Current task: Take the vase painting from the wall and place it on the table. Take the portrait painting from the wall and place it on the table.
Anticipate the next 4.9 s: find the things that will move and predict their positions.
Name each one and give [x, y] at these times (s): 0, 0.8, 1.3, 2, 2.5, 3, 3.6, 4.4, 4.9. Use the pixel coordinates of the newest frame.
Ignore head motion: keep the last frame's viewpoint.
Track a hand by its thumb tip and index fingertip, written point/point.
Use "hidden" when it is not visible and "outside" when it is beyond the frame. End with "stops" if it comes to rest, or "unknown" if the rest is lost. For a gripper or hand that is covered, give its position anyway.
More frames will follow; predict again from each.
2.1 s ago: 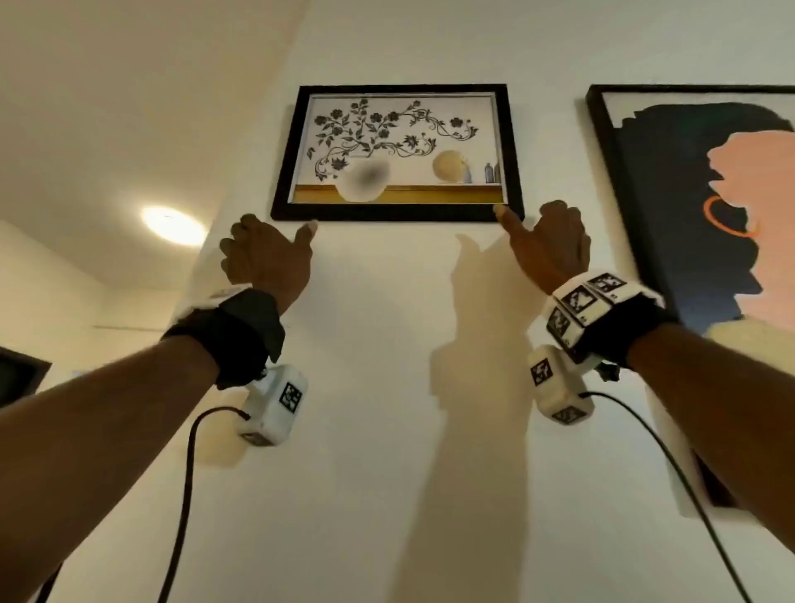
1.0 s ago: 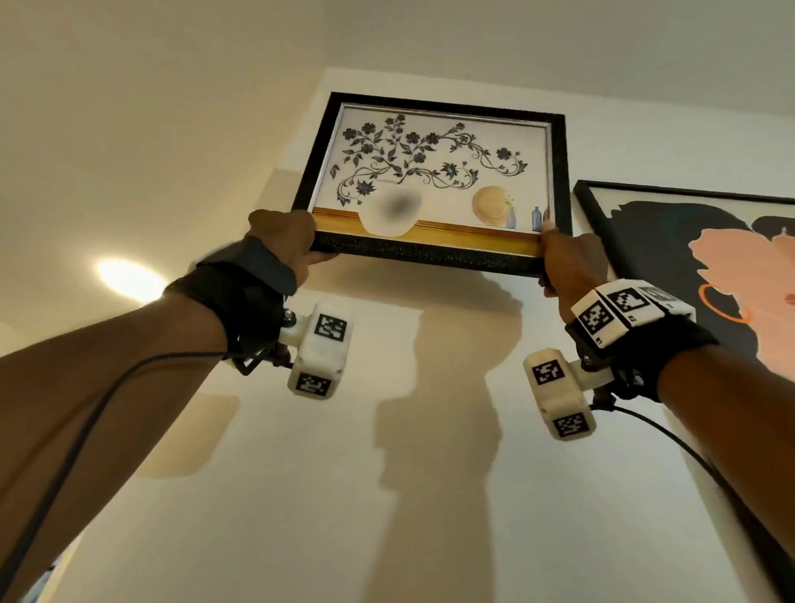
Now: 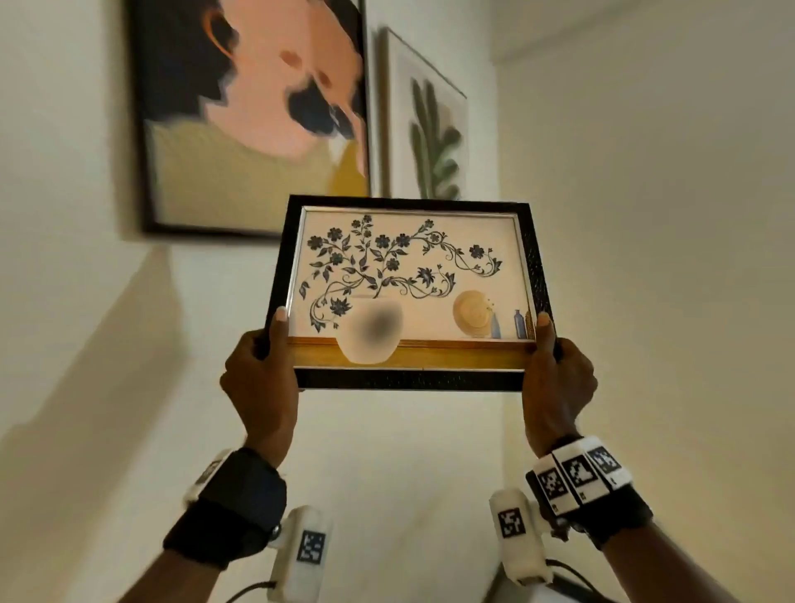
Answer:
small black-framed vase painting: [410, 288] outside outside outside outside outside outside stops
left hand: [279, 308]/[288, 337] outside outside outside outside outside outside [285, 515]/[289, 520] [182, 212]/[133, 212]
right hand: [548, 312]/[528, 347] outside outside outside outside outside outside [389, 537]/[399, 528] [365, 262]/[383, 267]

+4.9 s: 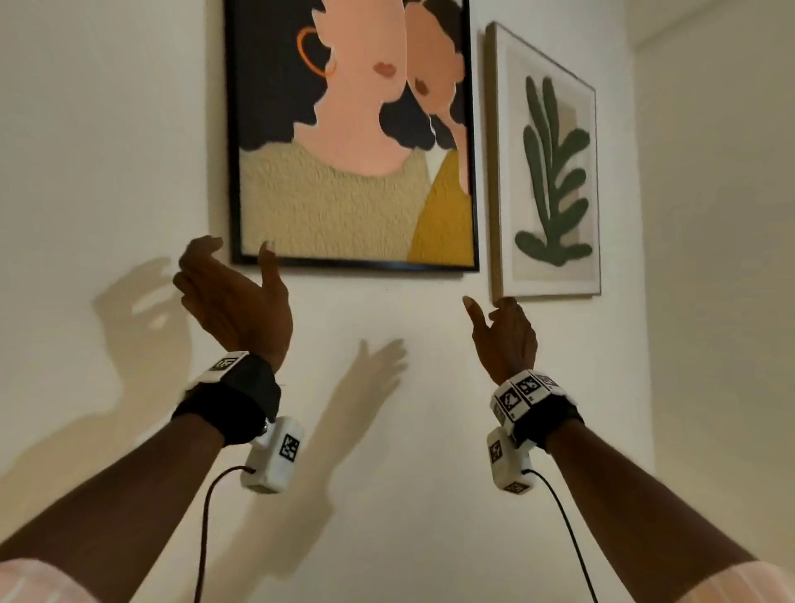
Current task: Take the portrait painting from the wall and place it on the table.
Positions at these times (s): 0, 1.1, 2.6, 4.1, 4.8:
portrait painting of two women: [366, 118] [391, 82] outside hidden hidden
left hand: [262, 242]/[221, 244] [252, 168]/[236, 201] outside unknown
right hand: [470, 297]/[492, 302] [486, 227]/[470, 260] unknown

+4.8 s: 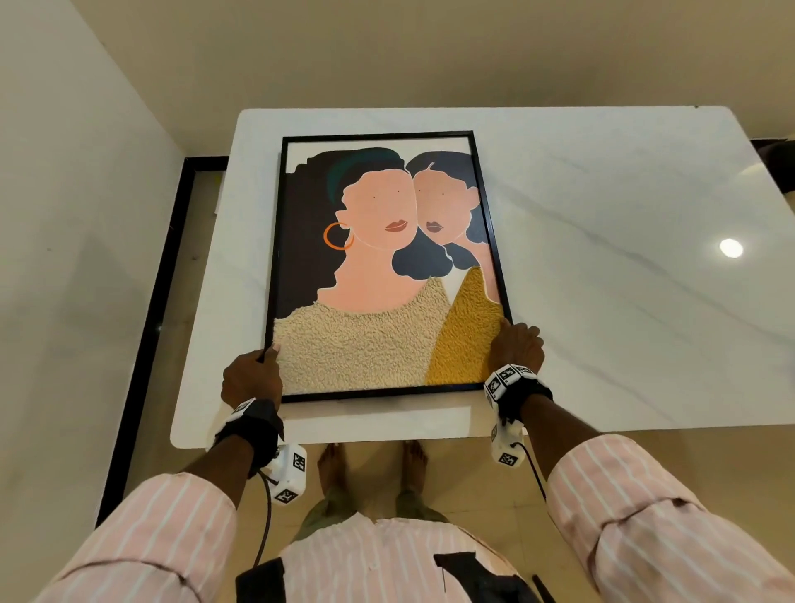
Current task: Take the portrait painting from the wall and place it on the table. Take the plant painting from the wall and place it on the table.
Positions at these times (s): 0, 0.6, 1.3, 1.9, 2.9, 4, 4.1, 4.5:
portrait painting of two women: [386, 259] [381, 252] [392, 238] stops
left hand: [276, 343]/[270, 360] [281, 360]/[263, 359] [233, 369]/[240, 369] [82, 455]/[93, 467] outside unknown
right hand: [506, 324]/[508, 337] [505, 332]/[512, 337] [406, 345]/[415, 345] [163, 408]/[161, 409] [45, 277]/[57, 285] outside unknown

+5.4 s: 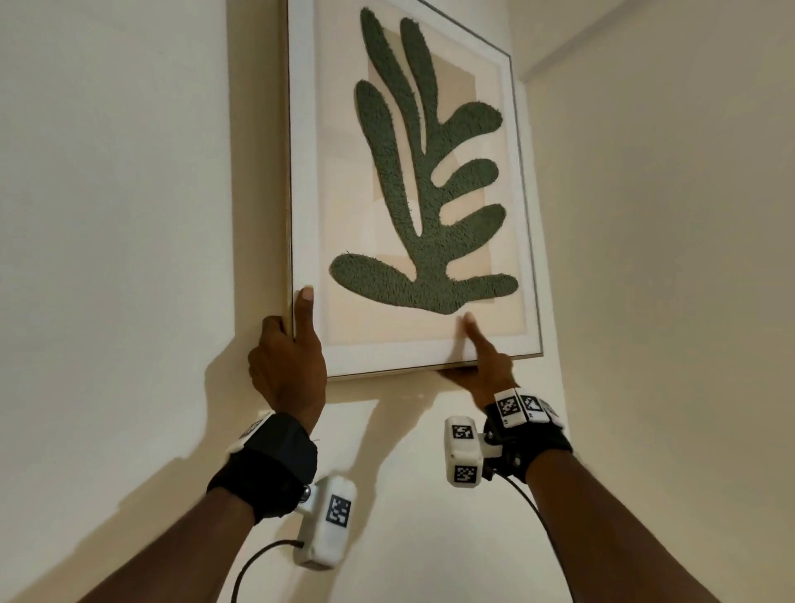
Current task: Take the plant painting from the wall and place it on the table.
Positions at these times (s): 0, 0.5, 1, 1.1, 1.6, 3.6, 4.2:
green plant painting: [420, 187] [470, 324] outside hidden hidden hidden hidden
left hand: [300, 292]/[299, 339] [297, 439]/[290, 503] outside outside unknown
right hand: [464, 318]/[461, 342] [717, 496]/[699, 566] unknown

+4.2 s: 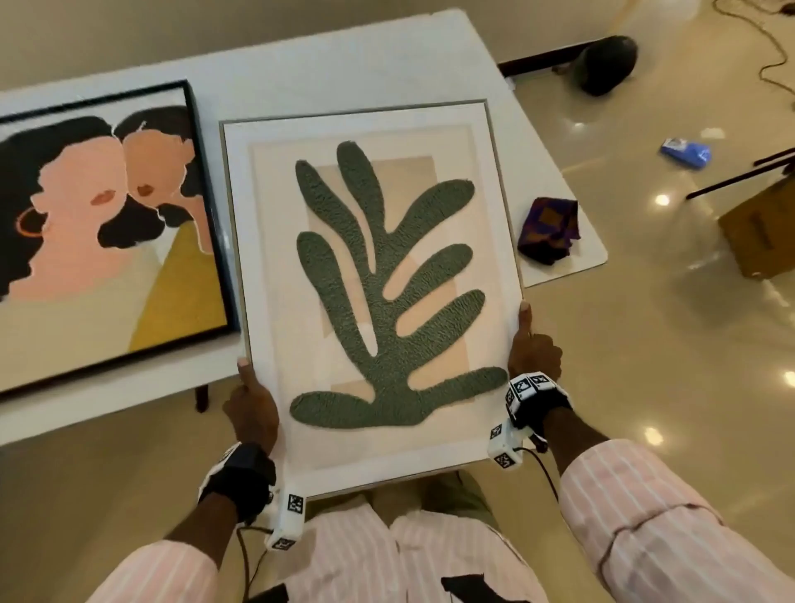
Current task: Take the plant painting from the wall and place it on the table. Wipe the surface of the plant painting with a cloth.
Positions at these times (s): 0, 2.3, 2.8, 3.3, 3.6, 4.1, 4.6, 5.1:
green plant painting: [376, 292] [390, 370] [397, 401] [399, 394] [395, 399] [399, 394] stops
purple checked cloth: [549, 230] [546, 224] [512, 256] [309, 303] [290, 280] [276, 268] [285, 267] [324, 254]
left hand: [240, 362]/[259, 381] [298, 381]/[255, 376] [319, 367]/[264, 356] [268, 341]/[248, 329] [254, 352]/[248, 331] [274, 346]/[251, 332] [302, 344]/[254, 330] [327, 349]/[255, 330]
right hand: [526, 305]/[521, 350] [517, 254]/[535, 239] [508, 292]/[521, 275] [300, 353]/[309, 321] [264, 321]/[269, 277] [254, 304]/[252, 263] [277, 306]/[268, 262] [315, 294]/[310, 251]

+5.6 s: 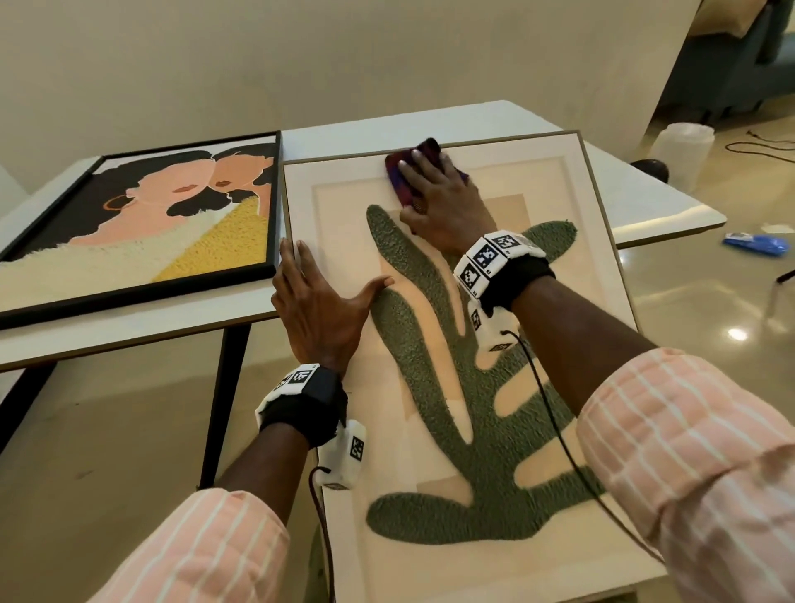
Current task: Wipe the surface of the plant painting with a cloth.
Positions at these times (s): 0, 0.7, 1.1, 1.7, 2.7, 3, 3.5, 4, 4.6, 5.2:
green plant painting: [462, 348] [465, 349] [468, 355] [463, 354] [467, 361] stops
purple checked cloth: [421, 172] [473, 170] [536, 160] [482, 206] [359, 250] [414, 244] [456, 239] [494, 223] [557, 236] [366, 305]
left hand: [385, 275]/[300, 247] [395, 284]/[304, 247] [394, 284]/[299, 250] [387, 283]/[298, 250] [331, 262]/[286, 250] [386, 300]/[293, 272] [390, 303]/[295, 276] [391, 301]/[292, 275] [388, 301]/[292, 274] [313, 323]/[297, 318]
right hand: [404, 206]/[409, 158] [451, 201]/[462, 154] [513, 190]/[529, 143] [454, 234]/[471, 189] [360, 297]/[343, 254] [405, 287]/[403, 239] [447, 277]/[451, 232] [490, 260]/[487, 217] [527, 262]/[553, 223] [366, 353]/[363, 301]

